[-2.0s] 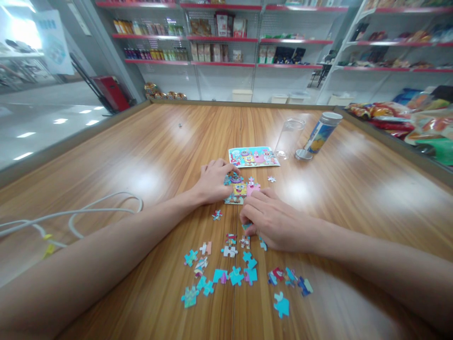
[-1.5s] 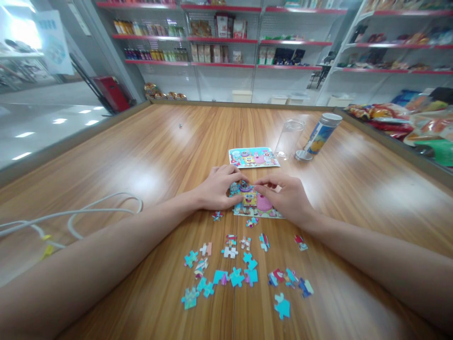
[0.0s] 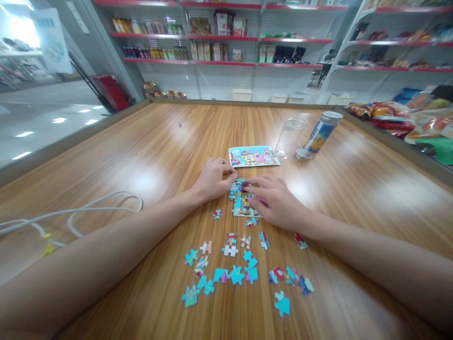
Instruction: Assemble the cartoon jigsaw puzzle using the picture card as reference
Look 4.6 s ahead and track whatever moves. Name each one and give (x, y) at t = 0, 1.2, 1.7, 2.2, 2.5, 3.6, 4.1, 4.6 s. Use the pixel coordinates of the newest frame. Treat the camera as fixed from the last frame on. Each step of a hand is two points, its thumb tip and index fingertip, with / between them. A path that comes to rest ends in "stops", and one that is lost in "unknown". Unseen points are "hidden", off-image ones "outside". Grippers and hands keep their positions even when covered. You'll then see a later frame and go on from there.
left hand: (238, 175)/(237, 178) (238, 175)/(236, 178) (238, 175)/(238, 179) (238, 177)/(238, 178) (236, 172)/(235, 175) (229, 174)/(229, 177) (228, 177)/(228, 178) (228, 179)/(231, 179)

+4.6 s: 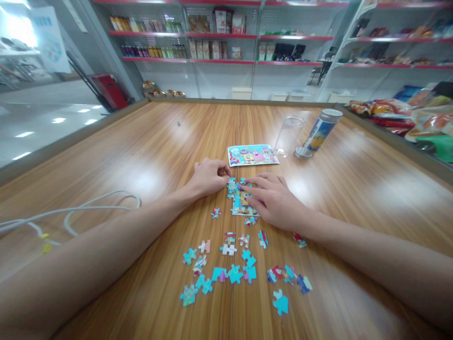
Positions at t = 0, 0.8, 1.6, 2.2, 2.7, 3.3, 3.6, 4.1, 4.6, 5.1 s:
left hand: (227, 178)/(230, 178) (230, 174)/(231, 175) (215, 196)/(210, 211) (215, 200)/(213, 205) (215, 199)/(218, 200) (222, 211)/(232, 206) (222, 214)/(234, 211) (223, 220)/(236, 215) stops
right hand: (249, 198)/(240, 189) (257, 186)/(252, 183) (293, 202)/(293, 206) (277, 205)/(271, 205) (289, 198)/(283, 198) (277, 215)/(270, 208) (279, 216)/(269, 210) (278, 219)/(268, 214) (280, 221)/(270, 216) (280, 211)/(270, 204)

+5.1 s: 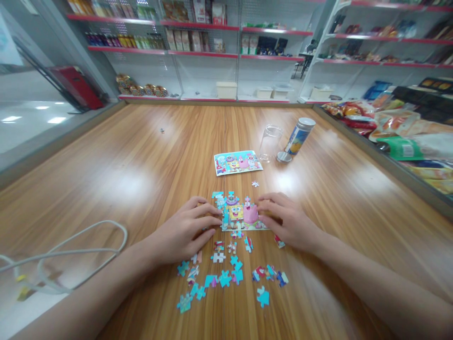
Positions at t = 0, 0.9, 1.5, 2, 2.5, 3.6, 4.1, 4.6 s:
white and pink puzzle piece: (256, 184) (264, 202) (262, 205) hidden hidden hidden hidden hidden
red, white and teal puzzle piece: (219, 246) (219, 246) (219, 246) (219, 246) (219, 246) (219, 246) (219, 248) (215, 234)
left hand: (213, 231)/(223, 227) (214, 231)/(228, 223) (213, 228)/(224, 223) (202, 212)/(203, 215) (204, 224)/(206, 223) (213, 227)/(222, 204) (211, 247)/(224, 245) (209, 227)/(211, 225)
right hand: (263, 216)/(254, 210) (272, 204)/(265, 205) (268, 207)/(262, 208) (260, 230)/(253, 223) stops

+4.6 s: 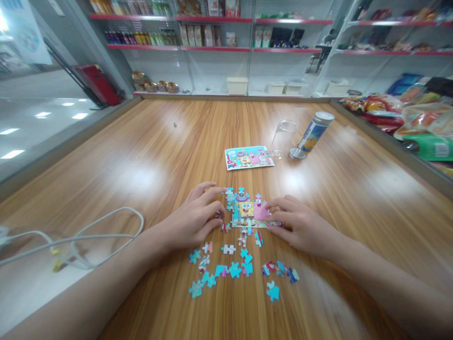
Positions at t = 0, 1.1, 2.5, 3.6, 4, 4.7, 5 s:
red, white and teal puzzle piece: (226, 227) (219, 203) (224, 206) stops
left hand: (220, 220)/(222, 218) (217, 204)/(216, 203) (221, 211)/(226, 213) (213, 203)/(223, 199) (211, 207)/(224, 201) (212, 212)/(215, 210) (210, 211)/(212, 210)

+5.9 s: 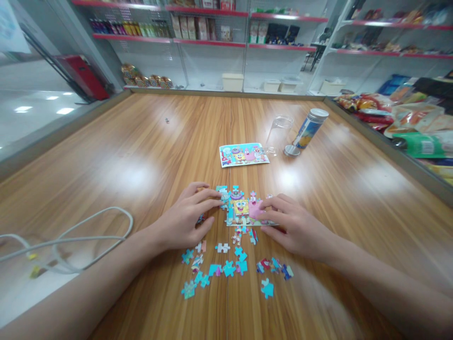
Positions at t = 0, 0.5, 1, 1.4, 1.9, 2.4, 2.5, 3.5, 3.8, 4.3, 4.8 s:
turquoise red-striped puzzle piece: (253, 236) (254, 236) (259, 231) (261, 231) (264, 232) (265, 230) (266, 231) (253, 220) (251, 220) (247, 220) (224, 200)
left hand: (212, 219)/(227, 206) (211, 217)/(226, 206) (212, 218)/(227, 206) (211, 217)/(227, 206) (212, 217)/(226, 206) (211, 217)/(226, 207) (211, 217)/(226, 207) (211, 219)/(228, 208) (224, 241)/(246, 228) (231, 253)/(250, 225) (218, 217)/(229, 200)
right hand: (265, 228)/(254, 221) (260, 242)/(252, 235) (265, 238)/(265, 238) (266, 238)/(257, 232) (270, 233)/(261, 234) (264, 236)/(267, 231) (265, 237)/(267, 233) (265, 238)/(256, 230) (266, 234)/(256, 229) (263, 241)/(246, 223) (263, 242)/(248, 226)

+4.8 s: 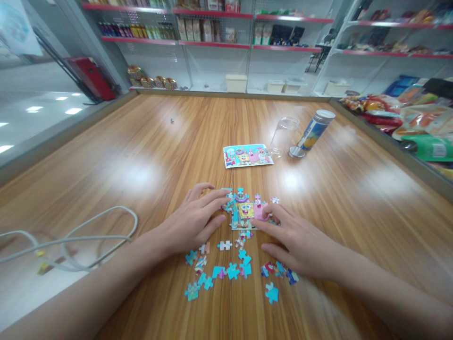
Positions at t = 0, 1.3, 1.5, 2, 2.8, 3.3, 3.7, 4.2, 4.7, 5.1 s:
right hand: (267, 244)/(252, 228) (267, 244)/(253, 226) (267, 244)/(253, 226) (267, 244)/(253, 227) (272, 226)/(262, 223) (273, 223)/(264, 221) (273, 224)/(264, 223) stops

